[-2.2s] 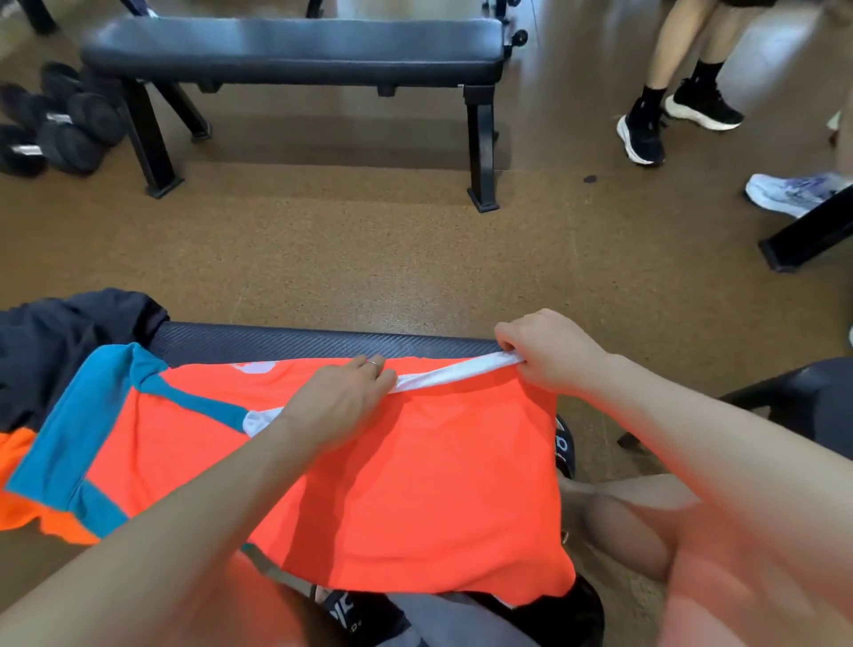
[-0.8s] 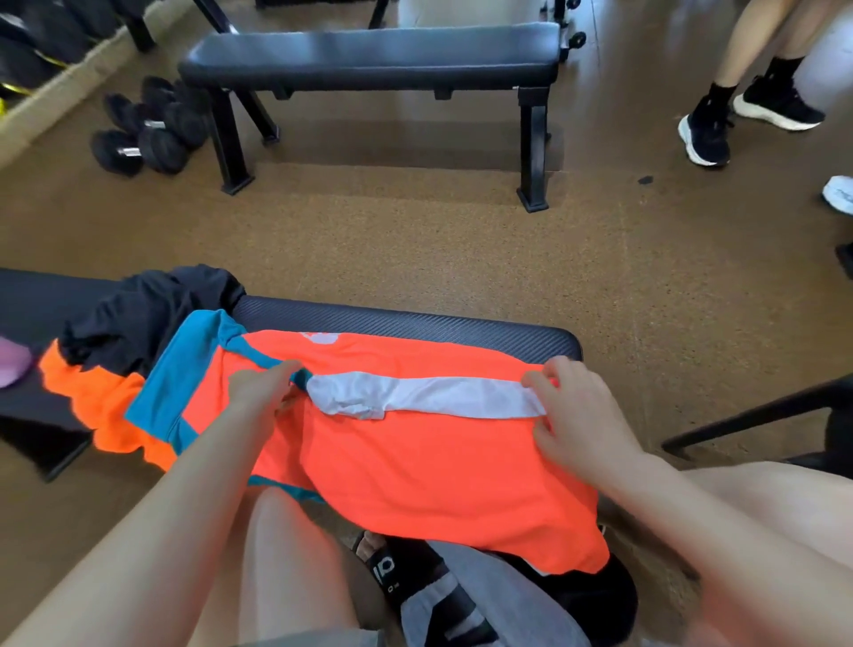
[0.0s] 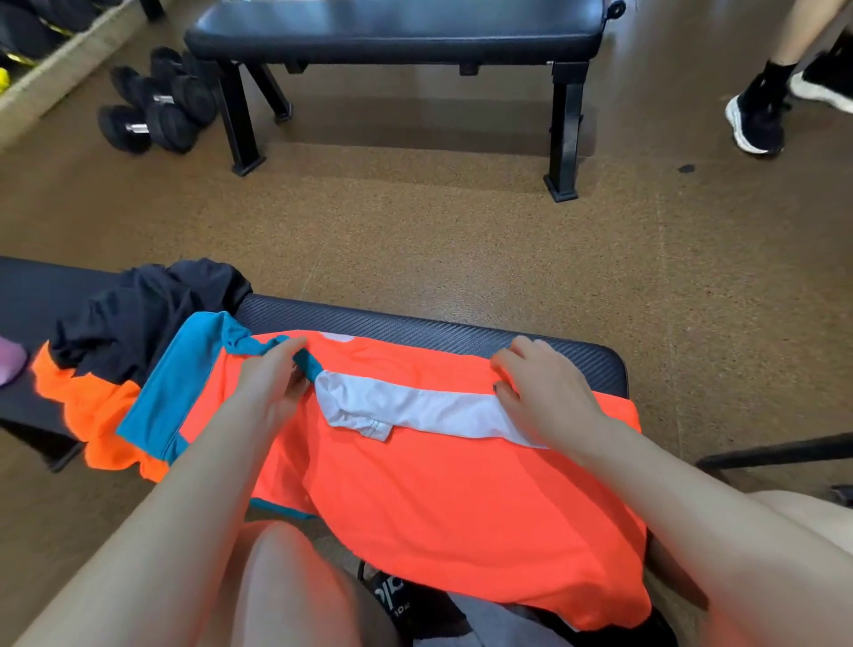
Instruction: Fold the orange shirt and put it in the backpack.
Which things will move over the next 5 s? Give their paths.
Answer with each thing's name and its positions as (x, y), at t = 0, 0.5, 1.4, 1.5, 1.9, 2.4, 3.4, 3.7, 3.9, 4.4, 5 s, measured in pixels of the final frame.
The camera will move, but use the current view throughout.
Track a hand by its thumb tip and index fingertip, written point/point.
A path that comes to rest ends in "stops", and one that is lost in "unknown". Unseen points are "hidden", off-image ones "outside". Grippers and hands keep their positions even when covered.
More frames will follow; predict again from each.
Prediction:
orange shirt with teal and white trim: (393, 460) (397, 456) (396, 450) (390, 445) (396, 441) (398, 444) (408, 441) (404, 442) stops
left hand: (309, 343)/(300, 342) (295, 327)/(265, 340) (288, 323)/(262, 293) (354, 322)/(354, 286) (447, 345)/(440, 344) (439, 341)/(439, 328) (559, 431)/(567, 372) (558, 435)/(567, 379) (584, 449)/(578, 419) (581, 442)/(582, 440) (581, 443)/(584, 442)
right hand: (505, 381)/(506, 378) (503, 367)/(506, 363) (550, 369)/(545, 361) (575, 379)/(564, 370) (603, 365)/(595, 373) (630, 375)/(619, 369) (662, 413)/(672, 410) (660, 415)/(656, 418) (656, 425)/(651, 431) (637, 421)/(649, 424) (641, 413)/(644, 415)

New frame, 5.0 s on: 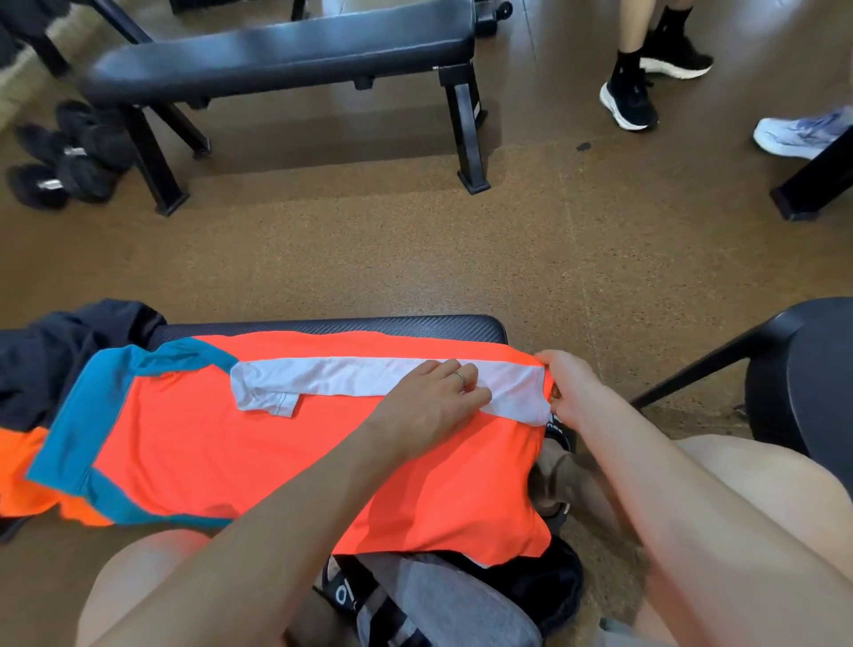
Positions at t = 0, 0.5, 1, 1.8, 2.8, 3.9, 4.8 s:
orange shirt with teal and white trim: (307, 434) (306, 437) (337, 433) (322, 436) (298, 470) (292, 472) (291, 467)
left hand: (467, 402)/(469, 401) (460, 410)/(462, 402) (333, 432)/(340, 400) (191, 503)/(152, 523) (146, 538)/(154, 534) (96, 547)/(107, 536) (88, 566)/(101, 556)
right hand: (530, 368)/(529, 369) (530, 376)/(528, 371) (537, 367)/(531, 373) (389, 545)/(384, 526) outside/(228, 574) (139, 598)/(141, 616) (211, 586)/(212, 601)

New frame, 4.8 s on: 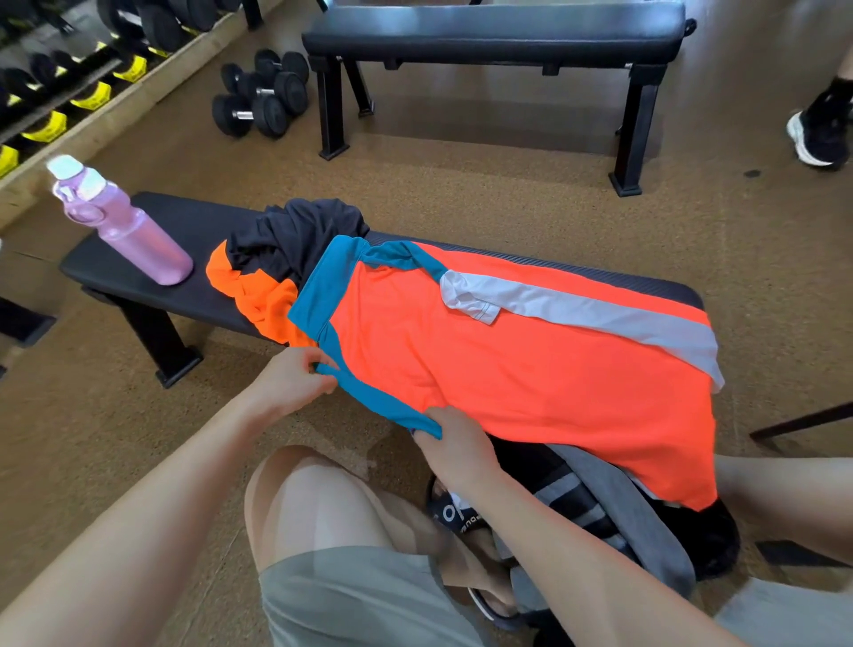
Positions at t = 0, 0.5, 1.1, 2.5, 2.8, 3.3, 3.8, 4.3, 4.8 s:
orange shirt with teal and white trim: (500, 358) (501, 356) (499, 354) (504, 334) (502, 336) (513, 332) (508, 333) (505, 336) (522, 336)
left hand: (329, 386)/(337, 382) (344, 362)/(341, 358) (332, 366)/(348, 362) (401, 305)/(390, 279) (474, 361)/(488, 323) (505, 358)/(532, 329) (532, 366)/(521, 364) (593, 441)/(600, 437) (631, 436)/(619, 436)
right hand: (418, 432)/(422, 442) (443, 412)/(447, 405) (450, 417)/(464, 415) (524, 338)/(537, 363) (551, 428)/(561, 411) (590, 388)/(583, 390) (602, 431)/(611, 399) (648, 484)/(661, 490) (657, 493)/(665, 491)

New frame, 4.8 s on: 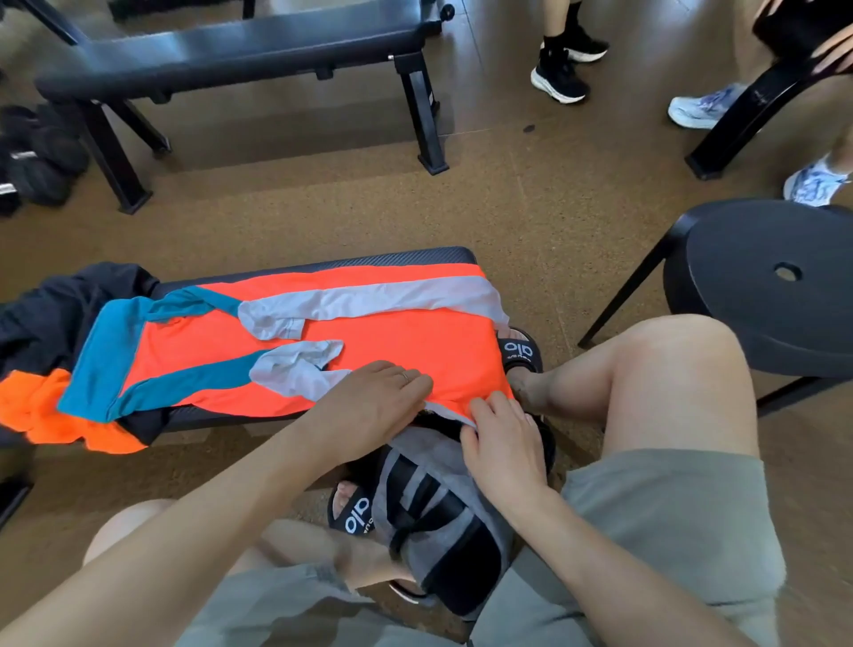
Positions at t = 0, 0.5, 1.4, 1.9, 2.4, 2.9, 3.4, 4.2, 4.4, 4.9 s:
left hand: (419, 398)/(410, 402) (412, 424)/(413, 414) (391, 405)/(384, 399) (392, 378)/(386, 376) (398, 386)/(378, 394) (377, 386)/(358, 385) (363, 356)/(340, 360) (353, 351)/(338, 350) (352, 346)/(342, 339) (304, 368)/(298, 361)
right hand: (470, 434)/(474, 430) (568, 424)/(556, 411) (558, 405)/(544, 407) (502, 424)/(497, 407) (471, 425)/(477, 415) (514, 368)/(515, 371) (503, 356)/(514, 353) (499, 332)/(504, 332) (502, 333)/(506, 334) (501, 339)/(502, 329)

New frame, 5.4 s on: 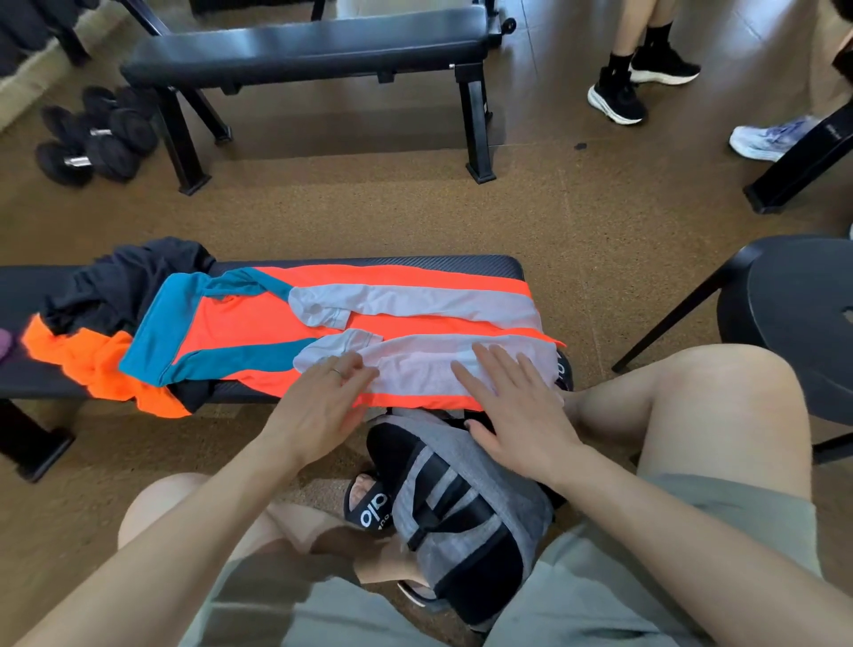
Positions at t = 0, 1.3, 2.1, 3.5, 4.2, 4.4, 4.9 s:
orange shirt with teal and white trim: (349, 336) (352, 332) (328, 347) (395, 342) (415, 338) stops
left hand: (362, 405)/(370, 372) (400, 361)/(391, 325) (179, 359)/(136, 360) (386, 382)/(396, 359) (421, 389)/(409, 383) (414, 378)/(401, 372) (320, 338)/(280, 326)
right hand: (473, 420)/(463, 365) (516, 309)/(529, 303) (231, 277)/(220, 258) (395, 283)/(403, 277) (443, 297)/(435, 279) (423, 277)/(403, 262) (415, 287)/(403, 266)

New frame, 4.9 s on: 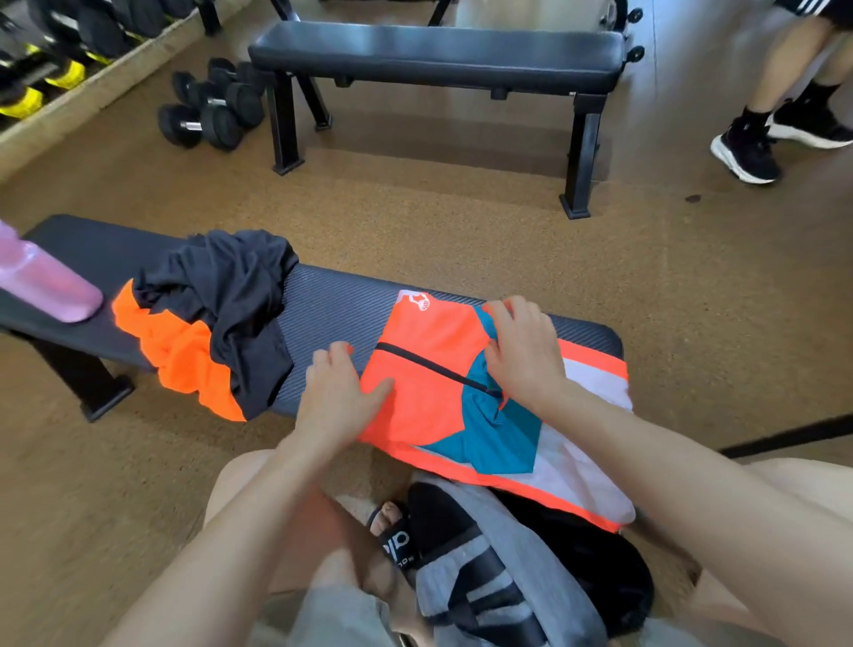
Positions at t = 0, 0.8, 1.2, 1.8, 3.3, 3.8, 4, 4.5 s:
orange shirt with teal and white trim: (490, 403) (438, 377) (457, 370) (493, 394) (502, 402) (508, 403) stops
left hand: (389, 380)/(351, 356) (351, 341)/(361, 310) (456, 400)/(465, 361) (543, 461)/(548, 438) (462, 371)/(438, 366) (469, 366)/(459, 368) (465, 370)/(455, 368) (476, 387)/(453, 370)
right hand: (501, 346)/(492, 319) (325, 263)/(371, 281) (449, 320)/(461, 295) (542, 374)/(563, 360) (511, 363)/(508, 333) (557, 397)/(603, 377) (557, 403)/(608, 372) (555, 402)/(588, 364)

